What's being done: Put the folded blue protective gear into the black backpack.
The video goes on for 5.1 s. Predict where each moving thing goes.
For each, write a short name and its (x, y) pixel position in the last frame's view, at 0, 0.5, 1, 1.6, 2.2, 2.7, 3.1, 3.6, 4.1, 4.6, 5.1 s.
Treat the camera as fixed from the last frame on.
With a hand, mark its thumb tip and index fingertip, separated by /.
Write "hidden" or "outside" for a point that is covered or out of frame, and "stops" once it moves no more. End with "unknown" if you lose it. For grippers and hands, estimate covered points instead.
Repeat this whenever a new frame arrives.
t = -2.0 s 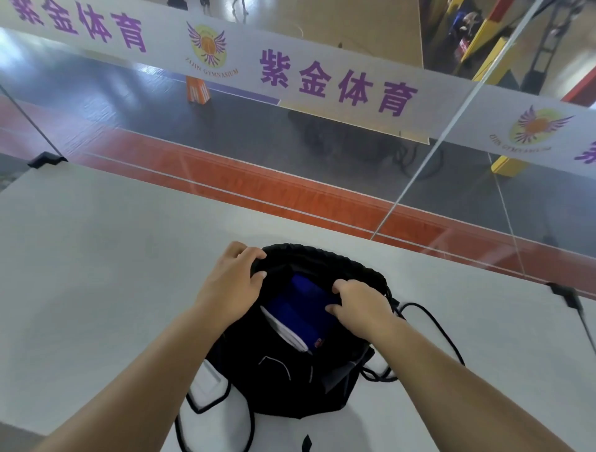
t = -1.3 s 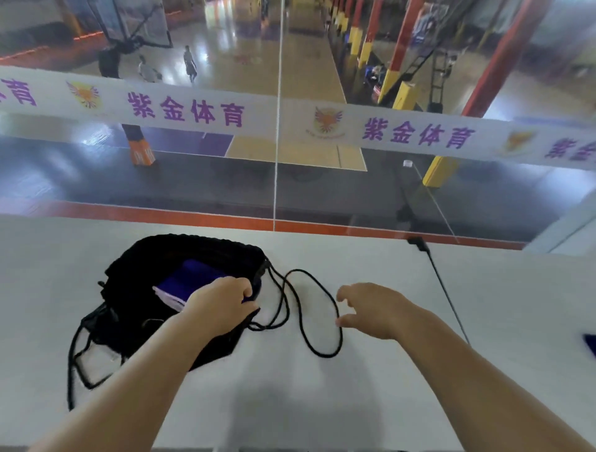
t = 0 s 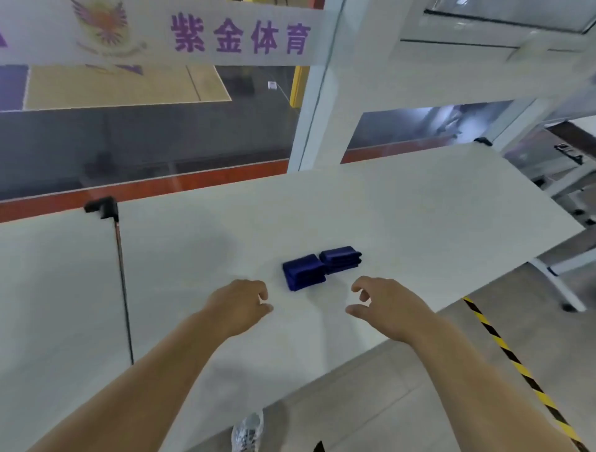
folded blue protective sleeve: (304, 272) (304, 272) (304, 277) (306, 283) (285, 280) (181, 350) outside outside outside outside outside
folded blue protective sleeve: (341, 259) (341, 259) (340, 258) (352, 259) (313, 297) (202, 388) outside outside outside outside outside
left hand: (272, 302)/(265, 296) (305, 253)/(293, 247) (307, 271)/(288, 266) (304, 286)/(303, 277) (284, 293)/(289, 281) outside outside outside outside outside unknown
right hand: (346, 304)/(350, 287) (362, 250)/(363, 244) (345, 259)/(343, 248) (360, 261)/(359, 256) (319, 290)/(310, 285) (207, 371)/(196, 364) outside outside outside outside outside

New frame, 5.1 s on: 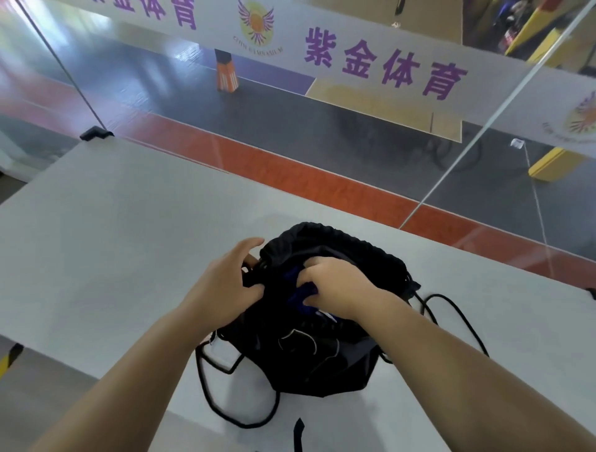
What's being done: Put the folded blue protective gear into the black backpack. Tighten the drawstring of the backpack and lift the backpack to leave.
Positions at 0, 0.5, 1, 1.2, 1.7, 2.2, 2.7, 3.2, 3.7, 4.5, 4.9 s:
black drawstring backpack: (312, 317) (301, 315) (301, 314) (299, 315) (307, 308) (322, 301) (355, 252) (356, 260) (380, 290) (383, 298) (404, 262)
left hand: (262, 284)/(268, 237) (268, 275)/(260, 254) (279, 294)/(263, 283) (270, 295)/(251, 291) (253, 271)/(238, 292) (280, 270)/(255, 291) (305, 69)/(261, 143) (418, 184)/(400, 125) (285, 202)/(286, 194) (333, 270)/(331, 257) (380, 152)/(349, 149)
right hand: (304, 298)/(293, 280) (329, 294)/(322, 280) (369, 287)/(389, 252) (374, 297)/(381, 284) (401, 282)/(405, 276) (438, 256)/(464, 272) outside (574, 197)/(550, 192) outside (541, 323)/(558, 317) outside

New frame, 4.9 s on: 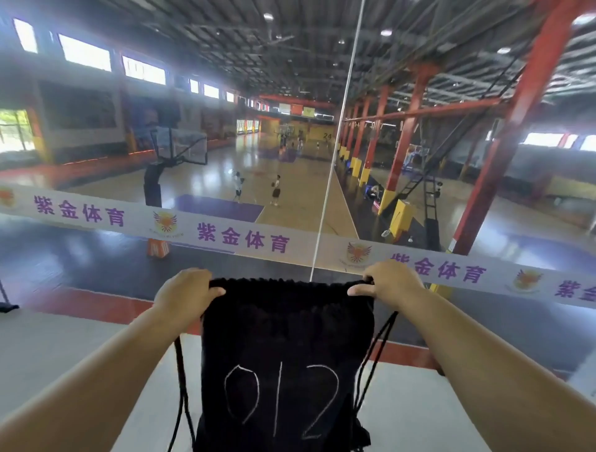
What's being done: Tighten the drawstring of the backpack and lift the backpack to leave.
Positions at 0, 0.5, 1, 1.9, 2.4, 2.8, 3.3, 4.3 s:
black drawstring backpack: (284, 368) (304, 333) (314, 354) (313, 386) (312, 385) (312, 392) (316, 404) (326, 384)
left hand: (224, 283)/(210, 284) (209, 265)/(201, 279) (192, 258)/(188, 272) (246, 356)/(245, 358) (276, 321)/(262, 319) (277, 311)/(250, 331) (246, 310)/(230, 328) (318, 312)/(304, 323)
right hand: (345, 289)/(377, 292) (397, 255)/(425, 268) (442, 264)/(445, 274) (356, 327)/(358, 323) (353, 315)/(377, 316) (373, 291)/(385, 309) (410, 306)/(420, 328) (362, 317)/(379, 324)

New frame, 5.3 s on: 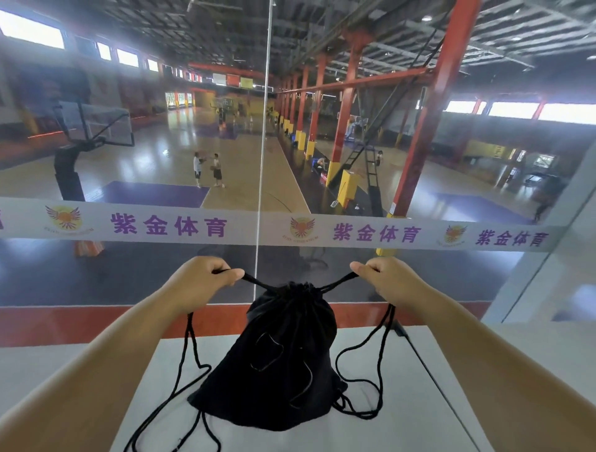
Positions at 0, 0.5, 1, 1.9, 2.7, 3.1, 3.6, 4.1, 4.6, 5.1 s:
black drawstring backpack: (279, 362) (304, 414) hidden hidden hidden hidden hidden hidden hidden hidden
left hand: (243, 267)/(234, 285) (290, 188)/(290, 219) outside unknown
right hand: (351, 262)/(380, 279) (454, 195)/(462, 243) unknown

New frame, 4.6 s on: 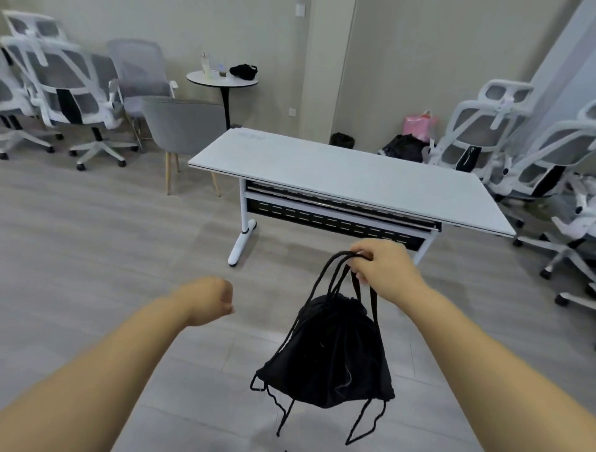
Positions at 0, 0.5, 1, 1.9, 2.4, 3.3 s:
black drawstring backpack: (331, 354) (306, 188) (293, 117) (312, 99) (304, 126) (293, 151)
left hand: (234, 306)/(225, 308) (258, 181)/(252, 183) (292, 111)/(290, 90) (300, 93)/(306, 91) (292, 132)/(295, 139) (284, 151)/(285, 147)
right hand: (351, 257)/(344, 260) (338, 120)/(330, 115) (317, 49)/(310, 44) (340, 101)/(334, 98) (325, 125)/(326, 126) (304, 147)/(311, 145)

